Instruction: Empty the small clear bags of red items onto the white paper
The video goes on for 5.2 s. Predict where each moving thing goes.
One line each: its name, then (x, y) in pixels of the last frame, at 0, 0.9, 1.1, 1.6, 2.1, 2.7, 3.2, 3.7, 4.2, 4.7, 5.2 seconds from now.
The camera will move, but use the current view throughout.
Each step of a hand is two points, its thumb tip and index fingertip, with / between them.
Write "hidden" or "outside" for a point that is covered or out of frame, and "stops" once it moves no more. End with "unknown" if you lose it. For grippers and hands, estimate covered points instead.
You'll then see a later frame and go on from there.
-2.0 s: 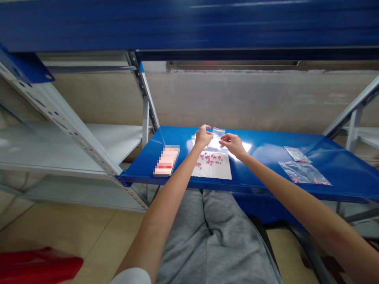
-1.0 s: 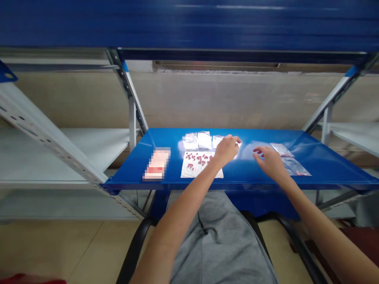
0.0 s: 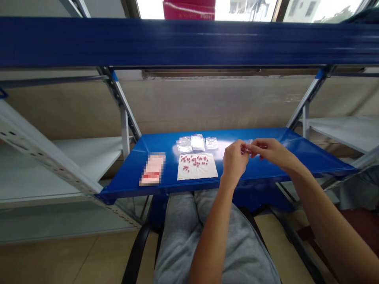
small clear zip bag: (248, 147) (204, 157) (206, 157) (202, 160) (200, 161) (199, 162) (192, 165) (194, 166) (192, 160) (196, 161) (202, 159)
left hand: (248, 150)/(249, 150) (207, 158)/(210, 157) (207, 157)/(209, 158) (206, 158)/(207, 155) (202, 161)/(206, 158) (200, 160)/(204, 160) (189, 160)/(193, 157) (195, 163)/(201, 161) (189, 160)/(196, 152) (193, 160)/(194, 151) (201, 163)/(199, 152)
right hand: (246, 147)/(250, 154) (207, 154)/(209, 155) (208, 154)/(207, 154) (206, 155)/(207, 157) (203, 157)/(204, 161) (203, 158)/(204, 164) (202, 162)/(204, 168) (201, 162)/(203, 168) (199, 157)/(201, 152) (206, 158)/(207, 156) (214, 156)/(215, 155)

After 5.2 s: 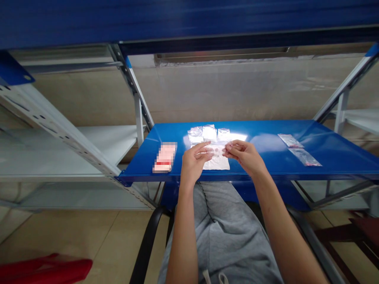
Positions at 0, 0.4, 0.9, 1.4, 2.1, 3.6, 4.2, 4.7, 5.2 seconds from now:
small clear zip bag: (216, 149) (222, 144) (218, 146) (216, 146) (217, 147) (219, 148) (220, 148) (230, 147) (232, 148)
left hand: (213, 154)/(211, 142) (207, 145)/(210, 141) (211, 149)/(213, 148) (209, 150)/(213, 150) (210, 149)/(212, 150) (211, 149)/(213, 150) (212, 148)/(214, 145) (227, 164)/(224, 161) (225, 163)/(225, 163)
right hand: (227, 147)/(228, 147) (231, 139)/(233, 142) (229, 141)/(224, 145) (225, 143)/(221, 145) (224, 144)/(225, 146) (223, 152)/(225, 145) (225, 152)/(225, 153) (229, 150)/(229, 153) (229, 150)/(230, 152)

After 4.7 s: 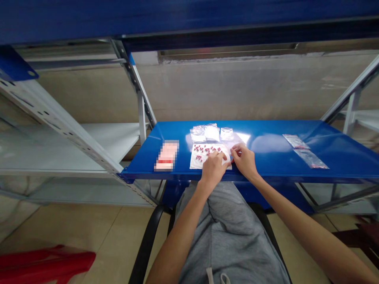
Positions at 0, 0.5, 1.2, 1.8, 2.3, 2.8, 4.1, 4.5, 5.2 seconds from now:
small clear zip bag: (233, 147) (235, 147) (236, 145) (236, 141) (228, 130) stops
small clear zip bag: (312, 159) (312, 159) (312, 159) (312, 159) (312, 159) (312, 159) (245, 144) (220, 144) (221, 151)
left hand: (229, 163)/(226, 161) (228, 162)/(227, 163) (212, 147)/(215, 147) (221, 142)/(225, 139) (221, 124)/(227, 123) (243, 132)/(248, 130) (252, 153)/(249, 153) (226, 151)/(223, 153) (223, 152)/(219, 155)
right hand: (231, 150)/(232, 152) (232, 150)/(233, 152) (232, 148)/(234, 151) (240, 141)/(243, 136) (232, 134)/(231, 134) (246, 143)/(246, 139) (250, 153)/(247, 151) (220, 147)/(223, 149) (222, 149)/(220, 155)

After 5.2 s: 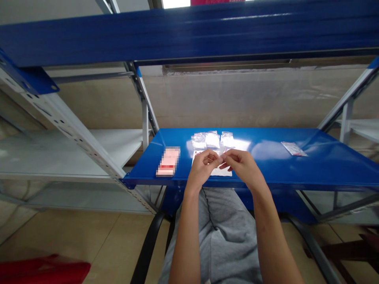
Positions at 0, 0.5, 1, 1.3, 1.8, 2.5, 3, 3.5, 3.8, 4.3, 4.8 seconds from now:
small clear zip bag: (221, 158) (220, 158) (219, 156) (219, 159) (217, 159) (216, 154) (215, 157) stops
left hand: (223, 158)/(219, 161) (219, 153)/(218, 156) (214, 151)/(214, 154) (215, 153)/(218, 155) (215, 157)/(222, 152) (209, 155)/(212, 146) (211, 154)/(210, 152) (208, 152)/(207, 152) stops
right hand: (222, 156)/(221, 162) (223, 153)/(222, 160) (224, 157)/(225, 162) (225, 153)/(228, 164) (220, 158)/(220, 160) (224, 154)/(223, 151) (223, 155)/(223, 155) (216, 161)/(217, 160) (217, 162)/(217, 156) (218, 160)/(219, 155) (219, 156)/(221, 156)

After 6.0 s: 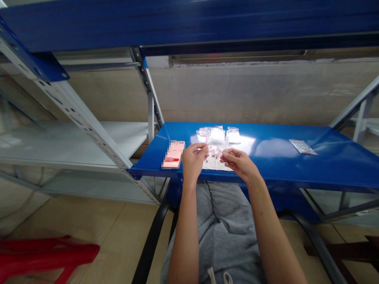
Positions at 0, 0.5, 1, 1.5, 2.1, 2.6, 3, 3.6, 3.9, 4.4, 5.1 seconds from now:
small clear zip bag: (217, 153) (218, 152) (217, 150) (214, 151) (212, 150) (213, 151) (214, 151) (215, 150) (219, 151) (232, 150) (241, 151)
left hand: (208, 146)/(207, 146) (210, 148)/(210, 149) (209, 155)/(204, 144) (218, 161)/(210, 145) (218, 161)/(209, 146) (217, 161)/(209, 146) (217, 160)/(209, 145) (218, 160)/(210, 143) (218, 159)/(216, 141) (222, 154)/(219, 147) (206, 195)/(209, 193)
right hand: (223, 155)/(224, 155) (226, 152)/(227, 153) (223, 150)/(227, 151) (222, 149)/(220, 151) (219, 149)/(219, 148) (220, 147)/(217, 145) (218, 145)/(219, 147) (221, 144)/(221, 147) (223, 151)/(224, 149) (238, 156)/(244, 157) (240, 158)/(247, 159)

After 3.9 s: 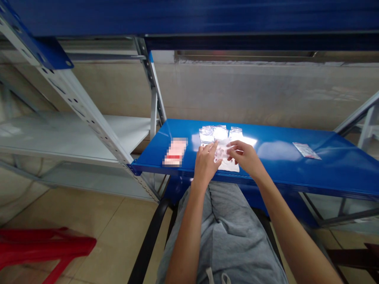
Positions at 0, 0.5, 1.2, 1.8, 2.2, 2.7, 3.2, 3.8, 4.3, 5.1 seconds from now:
small clear zip bag: (223, 151) (236, 151) (245, 151) (249, 150) (248, 151) (241, 147) (238, 131) (241, 135) (236, 132) (236, 132)
small clear zip bag: (307, 151) (307, 151) (307, 151) (307, 151) (307, 151) (307, 151) (307, 151) (307, 151) (305, 149) (263, 144)
left hand: (220, 159)/(219, 140) (225, 154)/(222, 146) (206, 195)/(209, 193) (209, 171)/(211, 174) (206, 150)/(208, 148) (232, 147)/(232, 149) (233, 131)/(233, 124) (236, 132)/(242, 130) (283, 147)/(285, 143) (251, 141)/(252, 141)
right hand: (227, 151)/(228, 149) (242, 157)/(247, 158) (244, 159)/(251, 160) (249, 159)/(255, 160) (248, 158)/(254, 157) (238, 151)/(247, 148) unknown

